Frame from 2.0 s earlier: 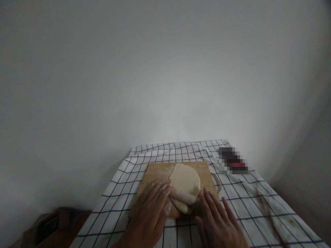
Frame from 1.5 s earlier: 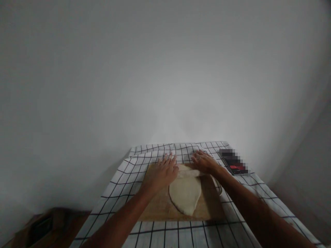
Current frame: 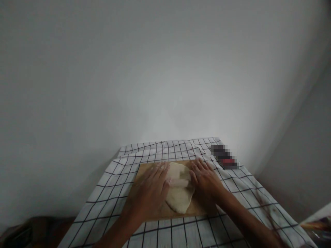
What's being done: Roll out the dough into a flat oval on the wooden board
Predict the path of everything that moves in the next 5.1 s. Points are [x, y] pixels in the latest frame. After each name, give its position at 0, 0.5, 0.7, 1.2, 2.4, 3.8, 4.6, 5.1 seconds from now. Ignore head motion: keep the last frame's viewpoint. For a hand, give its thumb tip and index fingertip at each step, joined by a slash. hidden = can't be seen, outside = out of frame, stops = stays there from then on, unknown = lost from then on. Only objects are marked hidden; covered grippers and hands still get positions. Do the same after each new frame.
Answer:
wooden rolling pin: [179, 183] [180, 192] [181, 178] [178, 170] [179, 162] [180, 163] [181, 176] [182, 170]
left hand: [168, 182]/[171, 168] [169, 192]/[175, 175] [170, 177]/[172, 165] [163, 166]/[167, 162] [170, 148]/[168, 152] [169, 156]/[173, 153] [171, 178]/[175, 166] [172, 167]/[175, 160]
right hand: [191, 173]/[191, 165] [194, 190]/[193, 175] [189, 160]/[188, 158] unknown

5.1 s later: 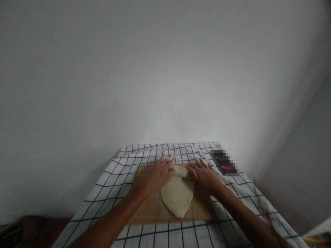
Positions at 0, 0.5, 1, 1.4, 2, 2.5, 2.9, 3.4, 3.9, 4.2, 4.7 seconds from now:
wooden rolling pin: [181, 173] [178, 196] [179, 174] [180, 200] [181, 197] [184, 179] [183, 204] [183, 175] [184, 180] [183, 202] [180, 174]
left hand: [171, 169]/[175, 163] [163, 198]/[170, 180] [167, 168]/[170, 164] [167, 196]/[174, 181] [171, 189]/[178, 177] [171, 172]/[174, 166] [173, 199]/[179, 180] [172, 164]/[172, 158] [171, 172]/[173, 162] [166, 205]/[176, 186] [170, 163]/[170, 160]
right hand: [192, 171]/[191, 166] [194, 209]/[189, 192] [189, 163]/[184, 160] [202, 209]/[193, 198] [197, 196]/[193, 180] [193, 169]/[189, 167] [199, 225]/[195, 198] [189, 155]/[189, 158] [192, 168]/[190, 166] [204, 221]/[196, 199] [190, 160]/[190, 162]

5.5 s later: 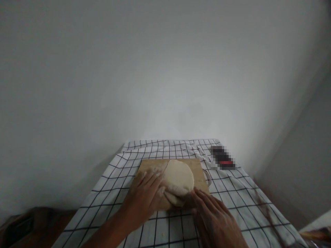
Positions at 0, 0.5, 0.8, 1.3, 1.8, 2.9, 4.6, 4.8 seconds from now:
wooden rolling pin: [176, 189] [175, 188] [179, 173] [175, 199] [179, 186] [182, 183] [179, 168] [180, 176]
left hand: [161, 189]/[167, 174] [162, 187]/[167, 171] [167, 161]/[170, 152] [154, 212]/[165, 192] [169, 184]/[174, 170] [174, 184]/[178, 172] [168, 162]/[170, 157] [171, 173]/[173, 163]
right hand: [196, 212]/[188, 194] [190, 184]/[186, 174] [189, 159]/[188, 157] [190, 219]/[187, 196] [192, 178]/[192, 167] [189, 170]/[189, 163] [184, 155]/[186, 154] [194, 179]/[190, 171]

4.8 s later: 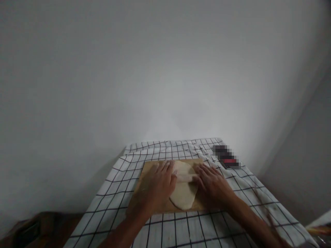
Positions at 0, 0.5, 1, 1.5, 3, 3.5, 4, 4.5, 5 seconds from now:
wooden rolling pin: [185, 178] [182, 178] [181, 164] [179, 197] [184, 198] [185, 184] [188, 208] [183, 174] [192, 195]
left hand: [175, 175]/[177, 164] [172, 180]/[175, 167] [170, 156]/[171, 155] [160, 207]/[167, 189] [171, 208]/[179, 188] [176, 187]/[177, 173] [171, 222]/[182, 201] [172, 173]/[176, 165] [180, 211]/[187, 190]
right hand: [198, 180]/[194, 172] [194, 171]/[191, 165] [187, 152]/[186, 154] [208, 214]/[199, 204] [198, 196]/[195, 182] [192, 167]/[190, 165] [211, 224]/[201, 203] [186, 155]/[185, 156] [212, 207]/[204, 186]

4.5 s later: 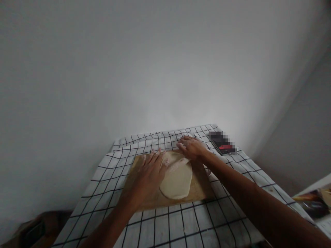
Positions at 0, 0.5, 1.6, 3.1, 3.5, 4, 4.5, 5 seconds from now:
wooden rolling pin: [176, 165] [185, 187] [179, 178] [174, 203] [177, 198] [180, 175] [183, 198] [177, 170]
left hand: [163, 166]/[168, 157] [173, 205]/[179, 183] [166, 181]/[170, 164] [161, 192]/[169, 179] [164, 185]/[171, 169] [167, 174]/[170, 163] [170, 200]/[174, 179] [163, 167]/[166, 161]
right hand: [178, 145]/[178, 146] [208, 197]/[198, 177] [200, 183]/[192, 169] [192, 220]/[188, 206] [191, 212]/[188, 201] [188, 154]/[185, 156] [202, 198]/[196, 185] [182, 150]/[180, 151]

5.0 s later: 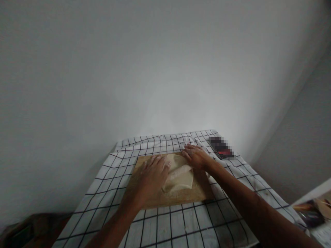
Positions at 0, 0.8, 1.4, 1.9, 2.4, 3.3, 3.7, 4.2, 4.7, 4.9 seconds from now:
wooden rolling pin: [178, 172] [180, 179] [181, 191] [177, 163] [174, 178] [180, 158] [173, 175] [181, 160] [179, 160] [176, 173]
left hand: [165, 168]/[168, 163] [170, 176]/[173, 163] [168, 202]/[174, 181] [164, 154]/[165, 150] [160, 181]/[165, 166] [173, 140]/[172, 139] [159, 181]/[165, 166] [174, 146]/[175, 144] [169, 155]/[172, 149] [161, 182]/[168, 166]
right hand: [183, 153]/[181, 154] [191, 167]/[188, 163] [202, 200]/[193, 181] [182, 146]/[182, 147] [188, 181]/[185, 167] [191, 143]/[190, 145] [187, 180]/[183, 169] [190, 152]/[189, 154] [191, 163]/[187, 157] [194, 190]/[186, 173]

